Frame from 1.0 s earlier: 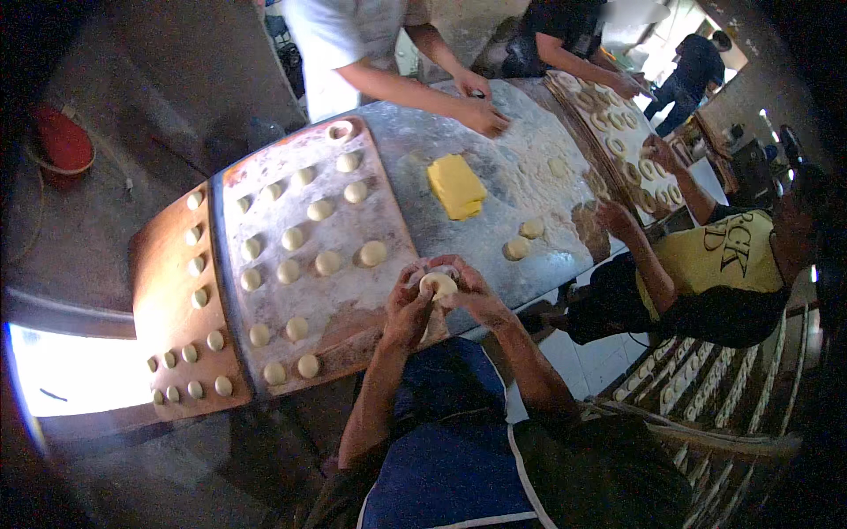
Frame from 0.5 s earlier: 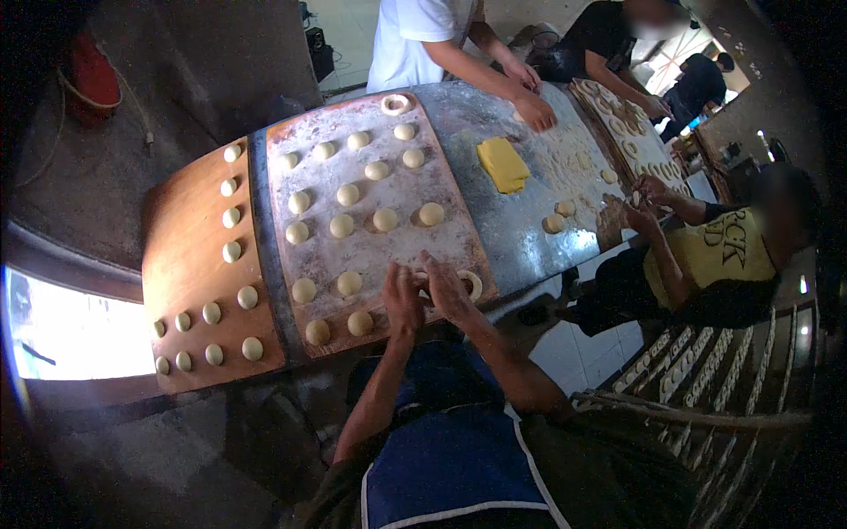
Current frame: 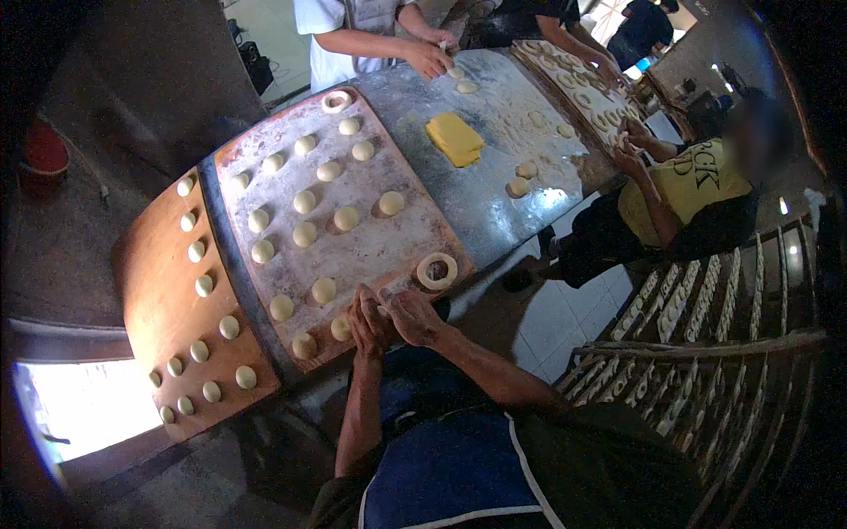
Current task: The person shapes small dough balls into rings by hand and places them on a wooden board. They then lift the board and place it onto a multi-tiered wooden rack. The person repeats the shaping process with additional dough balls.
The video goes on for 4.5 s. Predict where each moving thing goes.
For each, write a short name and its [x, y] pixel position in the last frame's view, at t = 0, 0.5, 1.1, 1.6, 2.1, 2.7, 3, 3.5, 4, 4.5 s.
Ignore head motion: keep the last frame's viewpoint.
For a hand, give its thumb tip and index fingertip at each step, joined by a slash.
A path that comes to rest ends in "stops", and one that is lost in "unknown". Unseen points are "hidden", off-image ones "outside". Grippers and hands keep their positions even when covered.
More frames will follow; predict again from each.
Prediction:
dough piece shaped into a ring: [383, 305] [417, 288] [434, 259] [410, 237] stops
dough piece shaped into a ring: [517, 188] [517, 188] [517, 188] [519, 184] [487, 196] [470, 215] [446, 221] [402, 275] [383, 317] [386, 326]
left hand: [367, 291]/[378, 296] [405, 273]/[405, 270] [416, 257]/[400, 242] [398, 240]/[388, 231] [413, 224]/[403, 218] [472, 213]/[467, 214] [437, 219]/[439, 215] [374, 271]/[370, 264] [340, 313]/[359, 311] [365, 315]/[372, 314]
right hand: [384, 308]/[375, 294] [412, 293]/[403, 276] [436, 249]/[431, 247] [519, 196]/[522, 180] [488, 192]/[493, 184] [476, 222]/[479, 212] [453, 229]/[452, 204] [402, 249]/[395, 259] [388, 298]/[383, 299] [395, 322]/[381, 310]

